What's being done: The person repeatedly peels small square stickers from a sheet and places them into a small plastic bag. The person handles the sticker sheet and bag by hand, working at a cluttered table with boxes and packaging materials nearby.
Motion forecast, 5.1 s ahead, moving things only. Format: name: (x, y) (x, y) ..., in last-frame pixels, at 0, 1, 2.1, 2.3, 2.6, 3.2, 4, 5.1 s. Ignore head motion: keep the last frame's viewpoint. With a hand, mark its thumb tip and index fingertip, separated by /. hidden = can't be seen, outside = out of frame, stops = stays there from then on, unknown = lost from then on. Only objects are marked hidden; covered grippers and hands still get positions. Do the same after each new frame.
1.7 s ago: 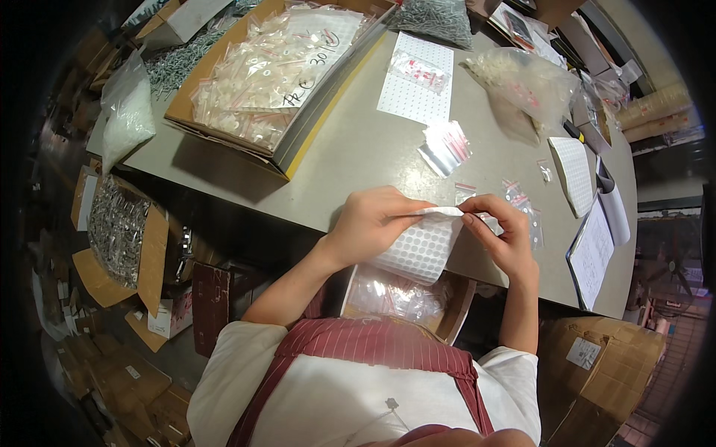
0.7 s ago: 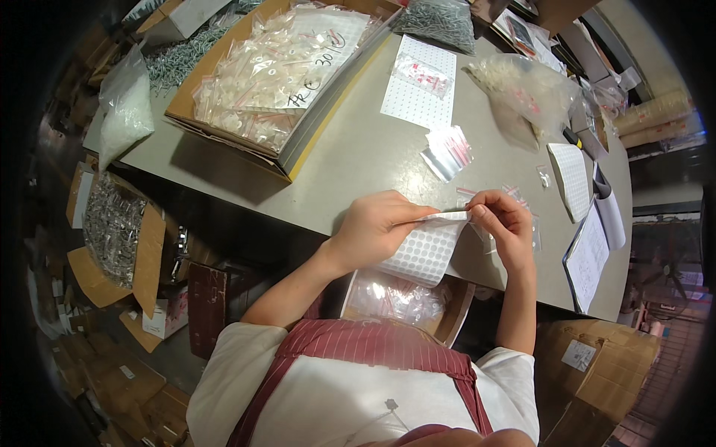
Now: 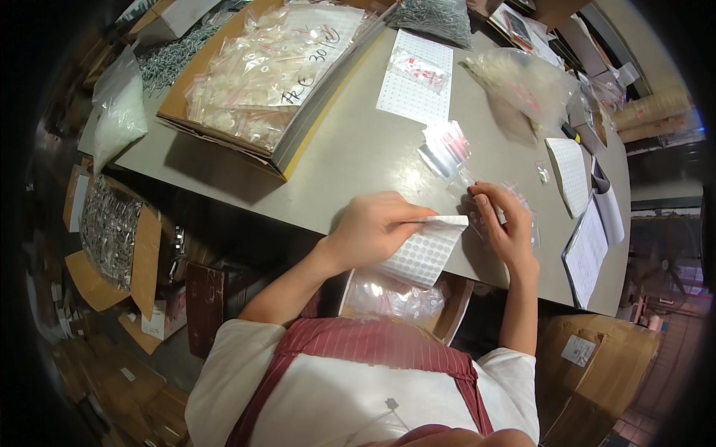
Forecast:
white sheet of round stickers: (425, 249) (382, 215) (267, 237) (248, 231) (266, 239) (409, 165) outside outside
bunch of filled zip bags: (522, 210) (515, 220) (458, 285) hidden hidden hidden hidden hidden
small clear zip bag: (468, 188) (484, 225) hidden hidden hidden hidden hidden hidden
left hand: (414, 224)/(432, 213) (348, 174)/(360, 157) (304, 145)/(328, 130) (308, 147)/(331, 132) (344, 170)/(361, 156) (344, 142)/(357, 129) (392, 0)/(403, 8) (416, 29)/(421, 25)
right hand: (481, 201)/(479, 190) (513, 218)/(513, 207) (497, 273)/(465, 253) (452, 299)/(429, 276) (474, 272)/(447, 279) (467, 230)/(441, 218) (505, 135)/(498, 143) (488, 142)/(481, 141)

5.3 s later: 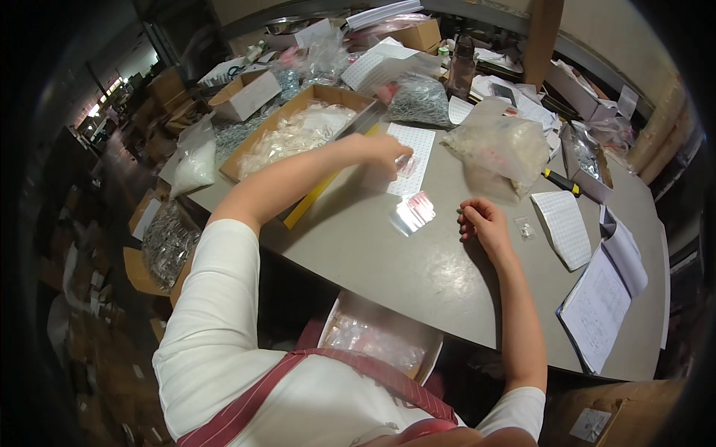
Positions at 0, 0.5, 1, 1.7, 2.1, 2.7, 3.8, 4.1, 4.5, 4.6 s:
white sticker sheet with printed backing: (409, 160) (409, 160) (409, 160) (409, 160) (409, 160) (347, 225) (495, 169) (496, 187) (457, 208) (456, 193)
clear packet with red print: (403, 163) (316, 225) (218, 370) hidden hidden hidden hidden hidden hidden hidden
stack of empty zip bags: (413, 213) (413, 213) (413, 213) (413, 213) (409, 209) (410, 210) (402, 194) (399, 187) stops
left hand: (394, 169)/(399, 160) (327, 233)/(332, 225) (206, 365)/(209, 363) (268, 276)/(268, 279) (360, 243)/(363, 209) (320, 283)/(329, 264) (427, 222)/(443, 218) (422, 231)/(443, 228) (424, 211)/(444, 189) (422, 204)/(437, 183)
right hand: (465, 208)/(461, 208) (471, 208)/(468, 207) (473, 204)/(468, 200) (482, 210)/(478, 203) (423, 252)/(420, 223) (430, 239)/(429, 220) (522, 191)/(504, 184) (496, 201)/(494, 187) (476, 207)/(476, 191) (469, 212)/(476, 190)

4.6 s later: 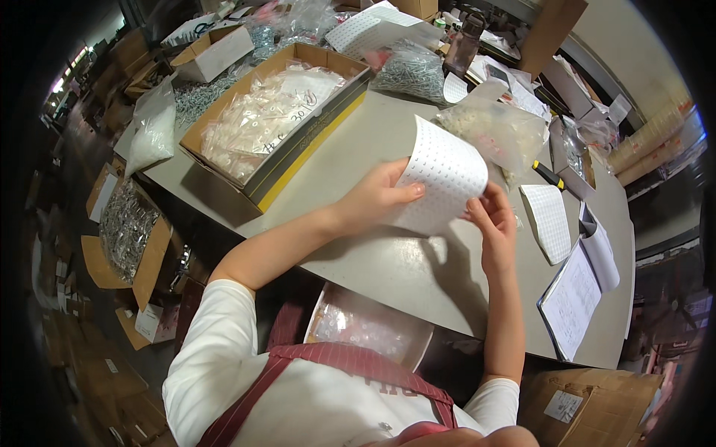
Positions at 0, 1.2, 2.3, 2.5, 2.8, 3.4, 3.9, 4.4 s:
white sticker sheet with printed backing: (442, 173) (444, 222) (437, 217) (437, 232) (416, 252) (421, 244) (410, 247) (405, 243)
left hand: (424, 194)/(437, 169) (431, 210)/(436, 192) (424, 206)/(429, 194) (426, 220)/(431, 207) (427, 214)/(423, 215) (422, 203)/(424, 200) (417, 207)/(416, 208) (412, 200)/(413, 203)
right hand: (468, 203)/(473, 178) (444, 220)/(456, 188) (454, 208)/(453, 196) (452, 212)/(452, 207) (428, 232)/(429, 222) (446, 221)/(447, 219) stops

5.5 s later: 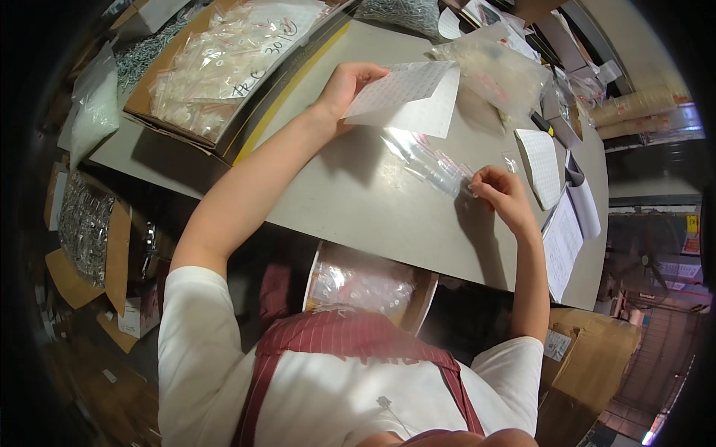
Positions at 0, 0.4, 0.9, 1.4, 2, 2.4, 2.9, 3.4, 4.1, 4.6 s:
white sticker sheet with printed backing: (408, 97) (414, 108) (421, 157) (418, 193) (410, 176) (416, 107) (425, 119) (419, 185) (412, 205) (375, 237)
small clear zip bag: (452, 179) (464, 185) hidden hidden (476, 189) hidden hidden hidden hidden hidden
small clear zip bag: hidden hidden hidden hidden hidden (438, 172) (430, 172) (489, 192) hidden hidden
left hand: (382, 69)/(396, 80) (395, 72)/(406, 87) (419, 113)/(418, 120) (427, 155)/(417, 154) (413, 132)/(407, 138) (398, 69)/(408, 80) (406, 76)/(413, 88) (422, 134)/(418, 141) (422, 150)/(414, 162) (409, 194)/(390, 197)
right hand: (475, 186)/(474, 186) (491, 198)/(500, 198) (472, 182)/(476, 174) (456, 173)/(458, 160) (480, 163)/(483, 161) (461, 182)/(463, 180) (457, 180)/(455, 168) (482, 166)/(489, 161) (434, 166)/(434, 157) (452, 180)/(458, 178)

